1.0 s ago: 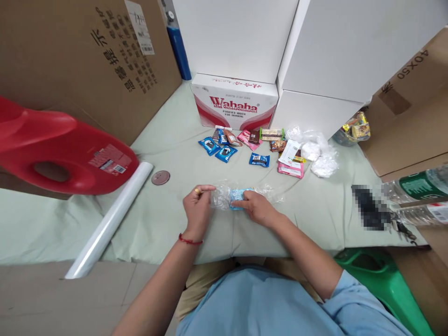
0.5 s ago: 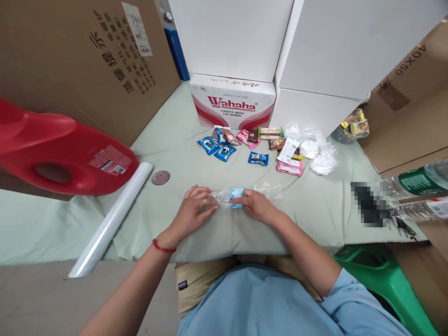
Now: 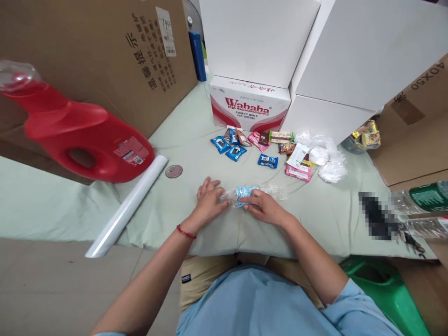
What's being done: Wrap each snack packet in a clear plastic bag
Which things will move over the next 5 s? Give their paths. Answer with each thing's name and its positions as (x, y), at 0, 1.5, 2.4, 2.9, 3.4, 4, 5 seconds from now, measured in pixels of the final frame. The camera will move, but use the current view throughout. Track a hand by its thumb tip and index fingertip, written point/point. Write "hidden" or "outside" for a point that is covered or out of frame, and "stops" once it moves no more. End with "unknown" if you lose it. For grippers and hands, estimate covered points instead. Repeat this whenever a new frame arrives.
yellow and blue snack packet: (245, 195) (250, 192) (239, 191) (242, 189) (259, 205) (317, 204) (336, 159)
clear plastic bag: (251, 194) (266, 195) (239, 190) (243, 188) (259, 205) (317, 204) (336, 159)
left hand: (228, 199)/(224, 193) (248, 210)/(256, 194) (249, 212)/(255, 206) (235, 226)/(244, 223) (239, 210)/(241, 204) (233, 212)/(228, 206) (216, 213)/(216, 199)
right hand: (245, 207)/(238, 202) (294, 197)/(289, 200) (243, 185)/(240, 186) (240, 195)/(239, 191) (269, 199)/(269, 195) (323, 204)/(322, 198) (335, 158)/(337, 159)

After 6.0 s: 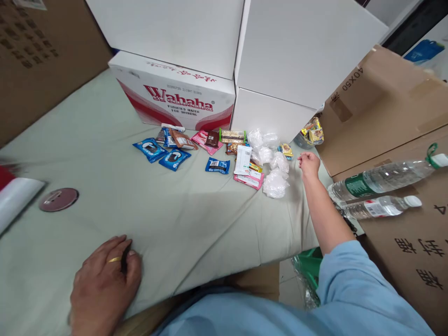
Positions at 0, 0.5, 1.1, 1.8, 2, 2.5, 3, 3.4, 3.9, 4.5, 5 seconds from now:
clear plastic bag: (265, 154) (267, 160) (203, 227) (216, 226) (211, 225) (214, 224) (219, 229) (215, 221) (210, 212) (221, 224) (195, 230)
left hand: (134, 253)/(136, 240) (133, 254)/(136, 242) (201, 228)/(198, 209) (204, 230)/(208, 226) (214, 227)/(213, 229) (215, 225)/(213, 225) (218, 229)/(219, 230) (221, 239)/(220, 237) (210, 211)/(213, 208) (218, 221)/(216, 221) (185, 216)/(204, 216)

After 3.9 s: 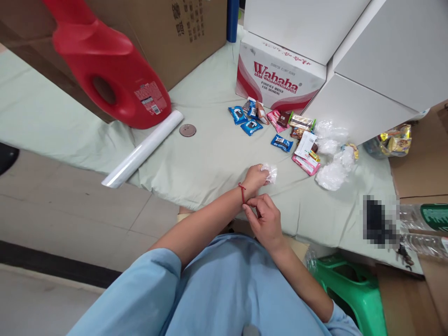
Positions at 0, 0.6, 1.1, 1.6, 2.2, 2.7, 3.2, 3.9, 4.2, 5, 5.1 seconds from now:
clear plastic bag: (270, 174) (278, 185) (261, 179) (270, 194) (256, 193) (267, 195) (273, 191) (269, 194) (267, 194) (257, 184) (255, 181)
left hand: (268, 173)/(271, 173) (273, 182)/(274, 181) (258, 165)/(266, 173) (255, 188)/(249, 193) (264, 201)/(254, 204) (247, 192)/(244, 193) (249, 188)/(248, 192) (259, 195)/(252, 198) (247, 187)/(242, 189) (233, 179)/(226, 181) (230, 177)/(222, 180)
right hand: (247, 206)/(244, 206) (255, 198)/(253, 203) (281, 189)/(282, 185) (278, 188)/(278, 193) (267, 195)/(267, 193) (281, 190)/(280, 196) (284, 196)/(284, 189) (271, 199)/(269, 202) (301, 194)/(298, 197) (286, 191)/(279, 186) (283, 192)/(277, 192)

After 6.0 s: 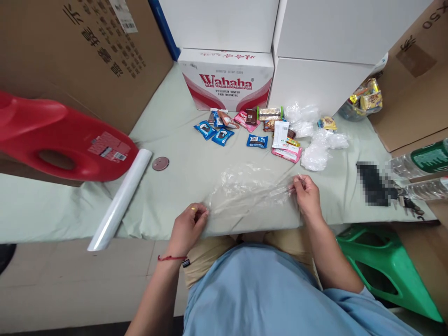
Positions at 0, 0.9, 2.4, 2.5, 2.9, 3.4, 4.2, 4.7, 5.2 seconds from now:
clear plastic bag: (250, 192) (256, 198) (260, 195) (261, 195) (260, 193) (270, 195) (264, 192) (268, 192) (267, 188)
left hand: (208, 211)/(205, 212) (219, 219)/(223, 199) (230, 204)/(227, 207) (231, 208)/(226, 210) (229, 208)/(221, 203) (219, 210)/(216, 217) (228, 204)/(226, 205) (231, 213)/(234, 213) (266, 181)/(262, 173)
right hand: (293, 177)/(293, 179) (301, 222)/(292, 230) (263, 251)/(257, 246) (269, 253)/(258, 245) (245, 201)/(240, 186) (246, 198)/(242, 184) (245, 198)/(243, 180) (241, 194)/(235, 176) (238, 194)/(228, 178)

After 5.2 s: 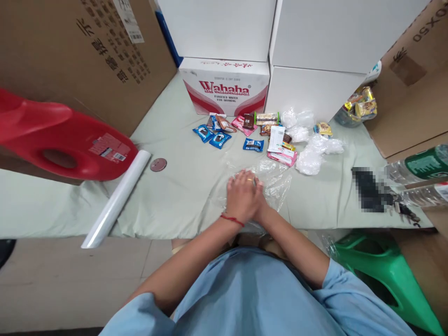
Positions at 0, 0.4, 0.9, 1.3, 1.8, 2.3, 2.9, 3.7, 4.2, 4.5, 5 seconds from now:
clear plastic bag: (260, 191) (250, 192) (238, 199) stops
orange-brown snack packet: (225, 123) (225, 123) (225, 123) (225, 123) (225, 123) (241, 163) (237, 198) (236, 197) (236, 195) (239, 193) (241, 193)
left hand: (259, 184)/(256, 176) (223, 190)/(223, 178) (224, 193)/(223, 178) (224, 194)/(223, 179) (224, 194)/(223, 179) (224, 193)/(223, 179) (221, 192)/(223, 179) (213, 194)/(216, 182) (210, 196)/(212, 184) (207, 200)/(208, 187) (195, 237)/(209, 215)
right hand: (232, 197)/(223, 181) (231, 199)/(225, 182) (267, 154)/(266, 156) (250, 147)/(250, 140) (224, 133)/(227, 116) (236, 151)/(236, 153) (242, 203)/(230, 190) (258, 210)/(250, 201) (240, 200)/(232, 191) (243, 198)/(235, 189) (265, 243)/(259, 219)

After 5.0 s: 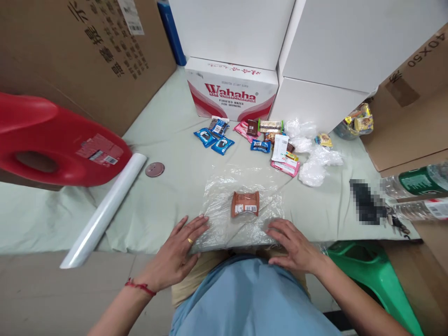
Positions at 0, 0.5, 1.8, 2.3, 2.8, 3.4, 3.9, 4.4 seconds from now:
clear plastic bag: (242, 211) (245, 196) (248, 197) (236, 203) (244, 205) (248, 204) (255, 202) (253, 202)
left hand: (195, 250)/(212, 226) (210, 199)/(208, 204) (245, 217)/(255, 205) (246, 216)/(255, 207) (221, 213)/(231, 215) (228, 206)/(214, 195) (245, 213)/(248, 212) (247, 219)/(257, 208)
right hand: (270, 257)/(265, 232) (277, 202)/(276, 212) (244, 176)/(249, 159) (250, 198)/(251, 201) (249, 214)/(237, 210) (253, 220)/(240, 212) (246, 218)/(235, 209) (269, 200)/(270, 192)

